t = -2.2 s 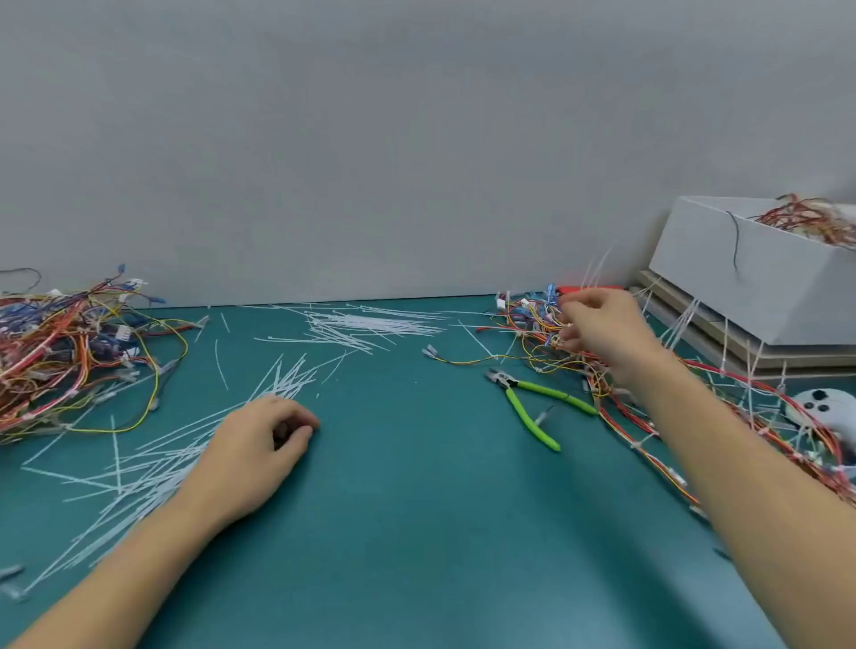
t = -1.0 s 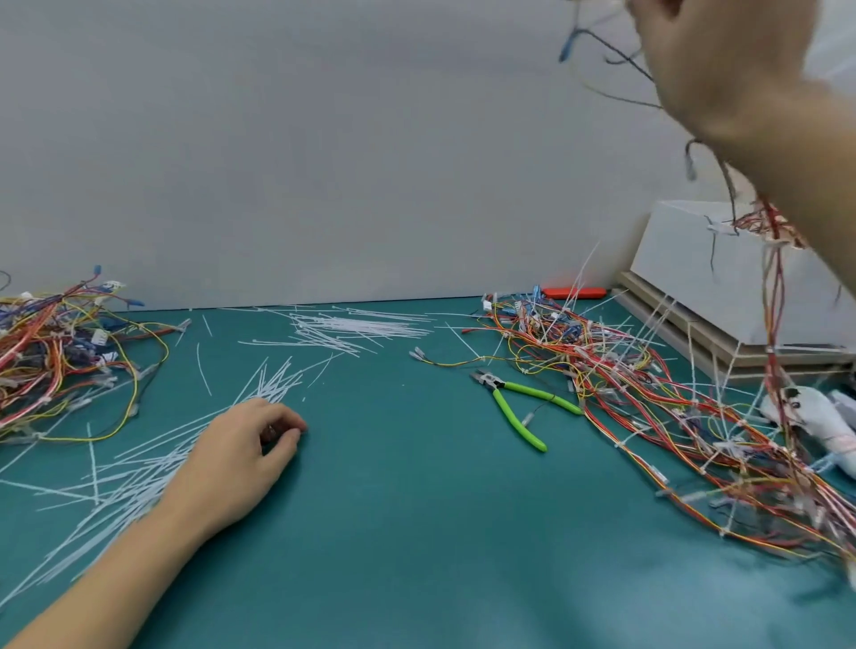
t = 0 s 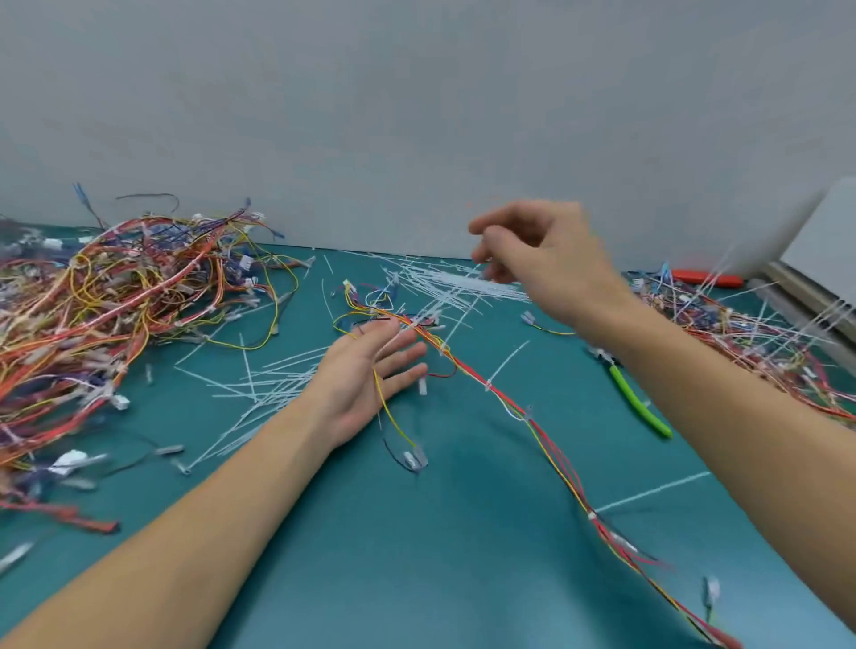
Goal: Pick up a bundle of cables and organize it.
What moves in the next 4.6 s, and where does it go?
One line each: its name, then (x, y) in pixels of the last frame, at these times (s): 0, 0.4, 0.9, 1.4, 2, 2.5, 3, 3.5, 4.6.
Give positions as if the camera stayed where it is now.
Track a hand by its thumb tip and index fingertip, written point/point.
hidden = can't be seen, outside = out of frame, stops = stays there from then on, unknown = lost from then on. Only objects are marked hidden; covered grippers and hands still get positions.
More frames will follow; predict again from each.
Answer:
red and yellow cable bundle: (506, 399) (499, 398) (487, 313) (457, 343) (469, 388) (474, 398) (459, 397) (455, 392) (454, 371)
left hand: (400, 320)/(399, 325) (390, 327)/(398, 317) (376, 302)/(390, 310) (351, 295)/(353, 282) (449, 336)/(455, 349) (455, 348)/(481, 347) (447, 354)/(461, 348) (436, 357)/(449, 352) (401, 320)/(404, 313)
right hand: (491, 234)/(473, 238) (550, 509)/(582, 499) (564, 401)/(562, 402) (566, 415)/(574, 414) (472, 360)/(464, 357) (481, 349)/(474, 353) (463, 369)/(451, 361) (460, 362)/(443, 360) (468, 375)/(457, 366)

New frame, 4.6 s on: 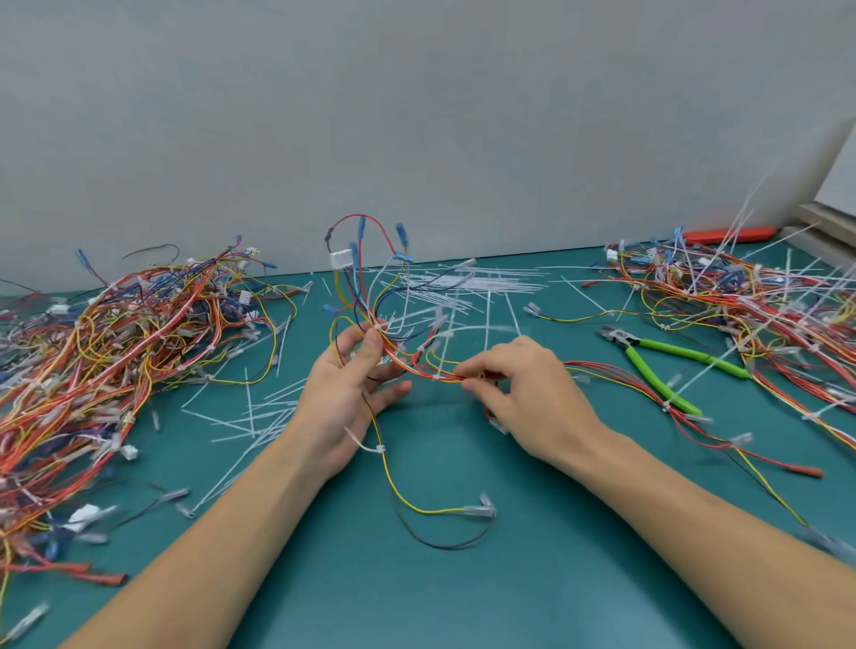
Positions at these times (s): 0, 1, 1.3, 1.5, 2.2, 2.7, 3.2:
red and yellow cable bundle: (448, 379) (441, 382) (442, 383) (443, 382) (443, 375) (464, 364) (462, 350)
left hand: (383, 334)/(389, 326) (423, 378)/(396, 337) (425, 386)/(401, 335) (429, 386)/(405, 333) (447, 382)/(421, 326) (394, 347)/(378, 317) (372, 334)/(386, 330)
right hand: (465, 381)/(453, 373) (466, 387)/(447, 373) (460, 387)/(446, 381) (457, 385)/(444, 374) (451, 380)/(451, 382) (514, 345)/(515, 297) (496, 357)/(503, 381)

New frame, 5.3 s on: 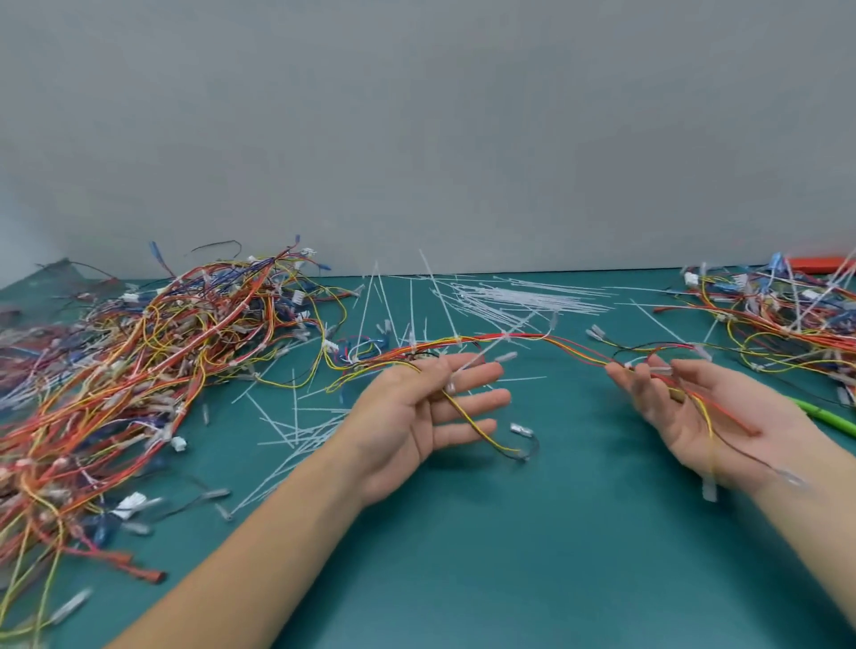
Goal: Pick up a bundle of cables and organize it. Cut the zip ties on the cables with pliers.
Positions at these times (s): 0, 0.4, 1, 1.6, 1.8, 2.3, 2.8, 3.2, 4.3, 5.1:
red and yellow cable bundle: (488, 339) (502, 326) (510, 377) (517, 371) (522, 370) (517, 367) (493, 346) (444, 322) (447, 313) (454, 321)
green-handled cutting pliers: (819, 413) (819, 413) (819, 413) (819, 413) (819, 413) (801, 375) outside (644, 405) (583, 434) (564, 433)
left hand: (453, 359)/(479, 362) (439, 343)/(449, 353) (544, 427)/(547, 428) (527, 439)/(535, 415) (521, 443)/(536, 436) (511, 448)/(530, 435) (487, 417)/(490, 404) (432, 356)/(450, 353) (468, 358)/(475, 340) (475, 368)/(487, 344)

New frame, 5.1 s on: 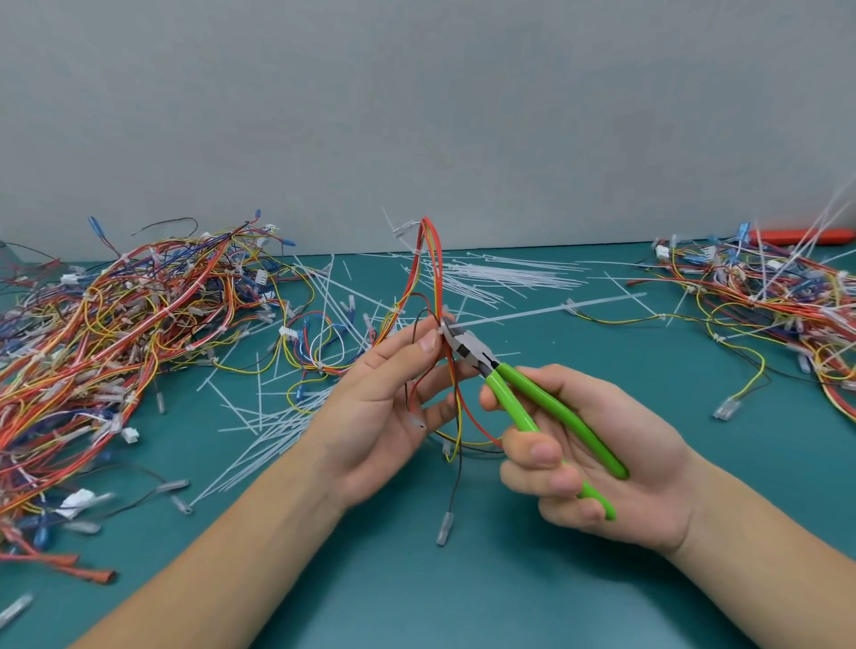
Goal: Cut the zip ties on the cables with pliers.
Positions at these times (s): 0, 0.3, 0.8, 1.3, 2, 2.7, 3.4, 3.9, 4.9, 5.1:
red and yellow cable bundle: (421, 294) (430, 296) (485, 357) (510, 373) (479, 405) (466, 378) (472, 386) (474, 385) (508, 421) (528, 383)
green-handled cutting pliers: (522, 399) hidden (685, 306) (620, 359) (514, 387) (528, 399) (507, 400) (517, 403) (524, 396) (555, 366)
left hand: (443, 343)/(456, 318) (444, 343)/(462, 324) (504, 442)/(530, 409) (523, 457)/(543, 441) (469, 369)/(469, 370) (442, 361)/(438, 339) (448, 368)/(445, 341) (452, 368)/(447, 343) (488, 398)/(490, 428) (439, 363)/(434, 391)
right hand: (508, 384)/(476, 399) (559, 326)/(525, 338) (624, 289)/(608, 297) (536, 365)/(541, 367) (494, 436)/(474, 404) (507, 392)/(511, 401) (502, 386)/(505, 408) (504, 384)/(505, 413) (491, 414)/(504, 402) (525, 381)/(531, 367)

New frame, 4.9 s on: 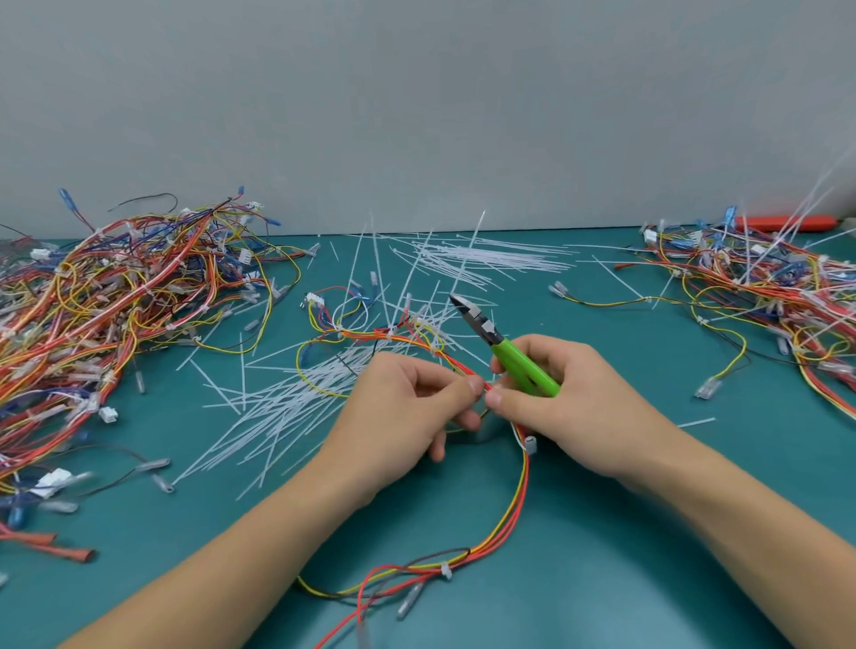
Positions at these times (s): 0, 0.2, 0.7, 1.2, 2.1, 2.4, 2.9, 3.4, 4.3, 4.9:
red and yellow cable bundle: (495, 399) (516, 362) (526, 354) (515, 367) (487, 373) (489, 374) (486, 373) (486, 372) (487, 372) (508, 396)
green-handled cutting pliers: (511, 357) (541, 328) (554, 325) (531, 345) (508, 366) (515, 357) (509, 364) (509, 362) (509, 366) (553, 319)
left hand: (475, 377)/(478, 406) (427, 341)/(421, 369) (465, 404)/(464, 390) (438, 322)/(443, 406) (437, 334)/(447, 339) (433, 333)/(441, 341) (431, 337)/(442, 346) (431, 337)/(440, 347) (436, 343)/(441, 351) (459, 355)/(459, 370)
right hand: (478, 392)/(492, 380) (512, 360)/(518, 347) (530, 353)/(532, 337) (519, 371)/(510, 357) (485, 383)/(486, 371) (495, 368)/(503, 368) (491, 376)/(498, 372) (495, 372)/(502, 374) (494, 369)/(499, 380) (530, 317)/(528, 333)

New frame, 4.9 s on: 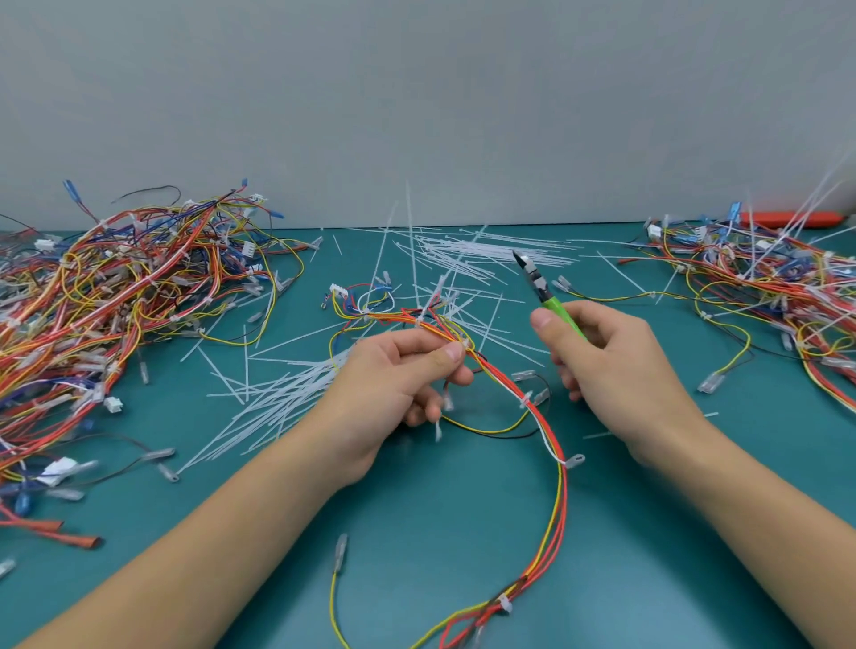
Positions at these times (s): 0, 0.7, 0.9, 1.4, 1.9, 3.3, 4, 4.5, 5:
red and yellow cable bundle: (511, 388) (497, 389) (495, 387) (501, 390) (504, 393) (507, 396) (523, 424) (489, 434) (454, 428)
green-handled cutting pliers: (556, 312) (506, 366) (508, 363) (512, 359) (514, 361) (513, 358) (559, 301) (545, 309) (524, 341)
left hand: (462, 348)/(462, 362) (445, 337)/(453, 338) (433, 326)/(441, 323) (432, 326)/(442, 320) (436, 331)/(448, 325) (435, 331)/(446, 325) (477, 372)/(493, 371) (486, 369)/(482, 359) (442, 361)/(454, 351)
right hand: (534, 310)/(532, 326) (493, 389)/(483, 372) (492, 384)/(494, 374) (495, 366)/(500, 371) (500, 363)/(499, 373) (496, 355)/(510, 382) (517, 334)/(526, 315) (500, 349)/(512, 334) (498, 362)/(507, 343)

